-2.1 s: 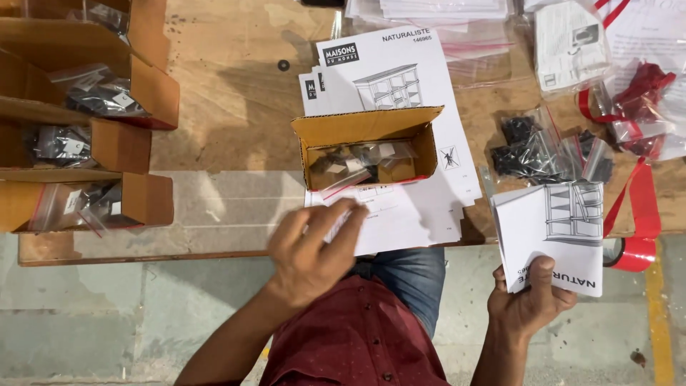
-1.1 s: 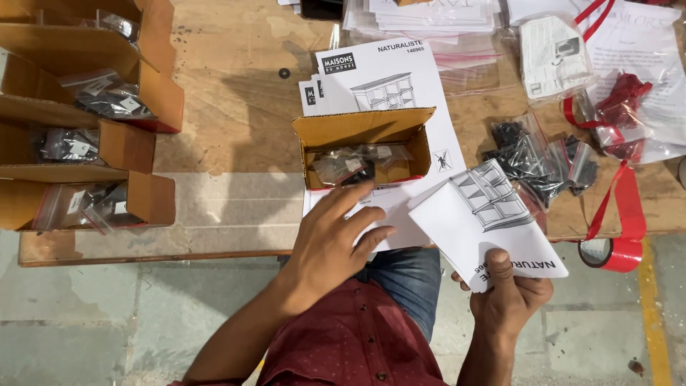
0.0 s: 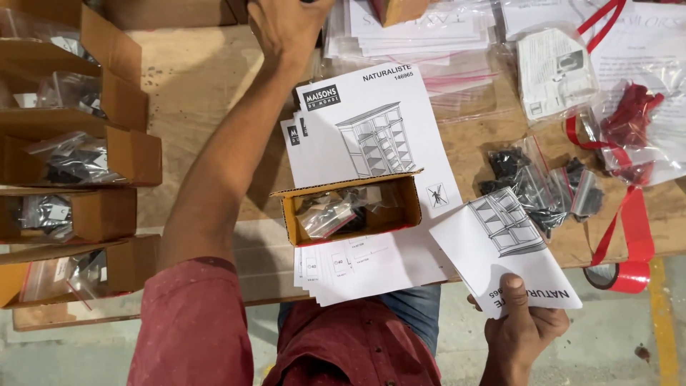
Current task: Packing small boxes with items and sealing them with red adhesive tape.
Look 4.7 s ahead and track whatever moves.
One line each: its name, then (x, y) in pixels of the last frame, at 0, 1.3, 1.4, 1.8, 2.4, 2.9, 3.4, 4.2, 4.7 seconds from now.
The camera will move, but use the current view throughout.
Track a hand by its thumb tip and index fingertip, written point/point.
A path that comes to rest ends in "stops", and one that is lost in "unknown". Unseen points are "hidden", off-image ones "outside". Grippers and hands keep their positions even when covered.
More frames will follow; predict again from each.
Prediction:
small brown and red cardboard box: (350, 208) (350, 208) (350, 208) (350, 208) (338, 199) (346, 192) (338, 194) (331, 203) (336, 203)
folded white instruction manual: (503, 253) (392, 324) (376, 308) (370, 279) (339, 202) (337, 201) (344, 205) (333, 208) hidden
left hand: outside (334, 324)/(355, 325) (326, 311)/(342, 316) (317, 289)/(329, 263) (319, 240)/(303, 210) (324, 234)/(319, 216) (325, 235)/(320, 216) (299, 205)/(287, 184) (319, 223)/(304, 219)
right hand: (513, 273)/(514, 262) (439, 316)/(433, 310) (431, 339)/(422, 311) (433, 263)/(419, 255) (380, 194)/(373, 186) (373, 190)/(368, 183) (360, 229)/(363, 198) (362, 229)/(364, 199) (393, 206)/(388, 195)

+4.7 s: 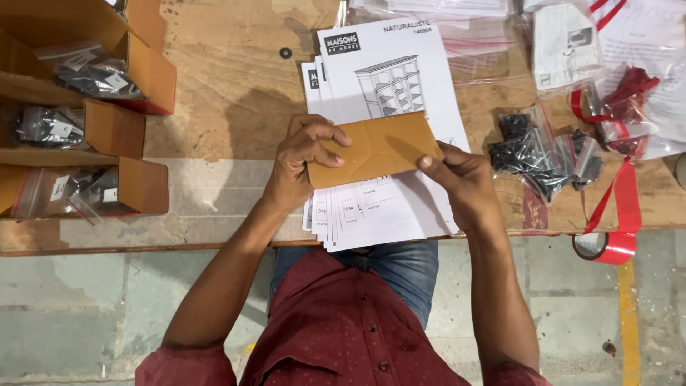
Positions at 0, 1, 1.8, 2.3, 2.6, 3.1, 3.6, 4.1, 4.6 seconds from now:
small brown and red cardboard box: (372, 150) (370, 142) (369, 149) (371, 140) (375, 141) (371, 142) (373, 140) stops
left hand: (349, 173)/(337, 165) (353, 193)/(353, 138) (347, 194)/(354, 135) (352, 182)/(359, 144) (355, 181)/(363, 144) (356, 182)/(365, 146) (363, 177)/(372, 146) (370, 175)/(371, 143) (370, 179)/(376, 143)
right hand: (425, 161)/(419, 152) (404, 161)/(402, 167) (367, 171)/(366, 180) (387, 166)/(382, 173) (430, 155)/(443, 118) (412, 145)/(408, 110) (403, 150)/(402, 107) stops

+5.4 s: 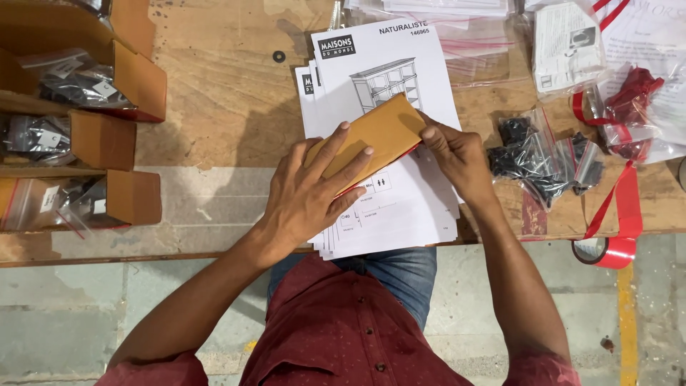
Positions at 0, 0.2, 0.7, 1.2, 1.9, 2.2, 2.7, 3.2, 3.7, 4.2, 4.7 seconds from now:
small brown and red cardboard box: (367, 143) (368, 143) (369, 143) (366, 147) (355, 156) (349, 150) (358, 158) (361, 141) (369, 144) stops
left hand: (364, 195)/(370, 151) (362, 195)/(376, 161) (362, 189)/(362, 176) (359, 185)/(356, 184) (356, 193)/(341, 186) (350, 194)/(328, 169) (343, 202)/(342, 177) (342, 184)/(338, 156) (344, 226)/(324, 194) (364, 272)/(371, 264) (324, 304)/(332, 299)
right hand: (426, 131)/(414, 131) (421, 132)/(418, 112) (415, 133)/(413, 119) (436, 100)/(465, 39) (350, 109)/(361, 56) (372, 154)/(360, 89) (385, 197)/(371, 128) (384, 187)/(393, 111) (469, 230)/(508, 207) (478, 260)/(491, 249) (419, 259)/(421, 247)

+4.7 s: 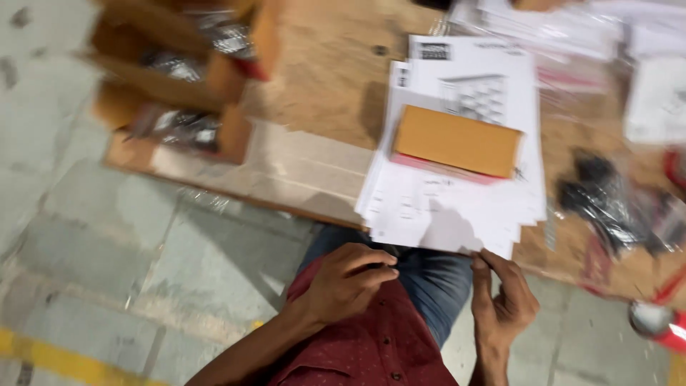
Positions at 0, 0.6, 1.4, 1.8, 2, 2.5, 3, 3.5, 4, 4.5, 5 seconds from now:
small brown and red cardboard box: (456, 144) (456, 144) (454, 152) (454, 150) (454, 149) (455, 148) (452, 147) (452, 149) (473, 156) (469, 152) (447, 150)
left hand: (379, 277)/(392, 272) (334, 271)/(343, 265) (427, 178)/(424, 98) (426, 183)/(427, 102) (426, 186)/(426, 101) (423, 183)/(418, 95) (422, 184)/(408, 99) (428, 182)/(410, 108) (465, 194)/(436, 135) (465, 191)/(453, 150) (442, 191)/(427, 154)
right hand: (479, 261)/(485, 250) (396, 256)/(394, 246) (465, 176)/(468, 133) (461, 164)/(440, 127) (445, 164)/(423, 119) (448, 166)/(429, 123) (466, 155)/(454, 130) (425, 179)/(429, 110) (481, 183)/(464, 127) (488, 171)/(464, 118) (456, 171)/(431, 123)

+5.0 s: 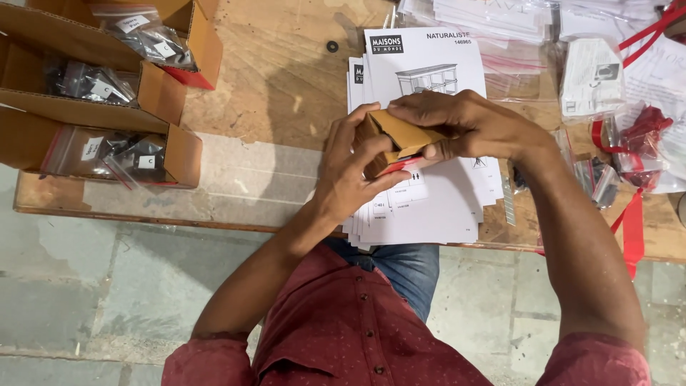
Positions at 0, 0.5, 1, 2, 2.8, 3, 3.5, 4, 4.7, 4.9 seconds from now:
small brown and red cardboard box: (409, 137) (421, 132) (418, 134) (411, 135) (414, 127) (417, 119) stops
left hand: (409, 179)/(391, 144) (399, 175)/(398, 136) (393, 168)/(409, 149) (404, 170)/(409, 151) (395, 167)/(413, 141) (393, 153)/(410, 128) (385, 148)/(377, 90) (383, 147)/(347, 82) (349, 226)/(330, 194) (338, 234)/(322, 205)
right hand: (421, 158)/(391, 112) (418, 170)/(388, 133) (435, 167)/(420, 118) (432, 161)/(418, 117) (439, 160)/(423, 106) (432, 153)/(422, 95) (419, 170)/(474, 119) (419, 246)/(449, 221) (358, 257)/(357, 251) (348, 262)/(344, 258)

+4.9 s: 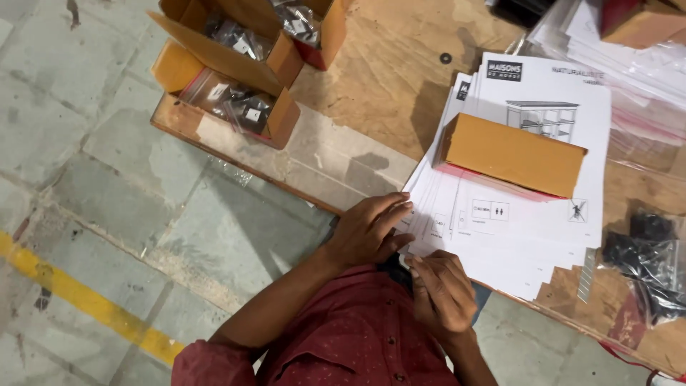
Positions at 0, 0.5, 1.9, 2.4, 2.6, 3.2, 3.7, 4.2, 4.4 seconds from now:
roll of red adhesive tape: (667, 381) (667, 381) (667, 381) (667, 381) (667, 381) outside outside outside outside
thin red ribbon strip: hidden hidden (498, 282) (540, 328) (441, 274) (392, 255) (397, 260) (524, 289) (524, 289)
left hand: (411, 235)/(405, 203) (312, 212)/(295, 189) (552, 358)/(560, 329) (540, 341)/(535, 329) (479, 316)/(474, 308) (441, 306)/(442, 294) (445, 306)/(445, 295) outside/(639, 361) outside
right hand: (416, 262)/(415, 256) (390, 283)/(386, 270) (537, 337)/(537, 334) outside outside outside outside outside outside

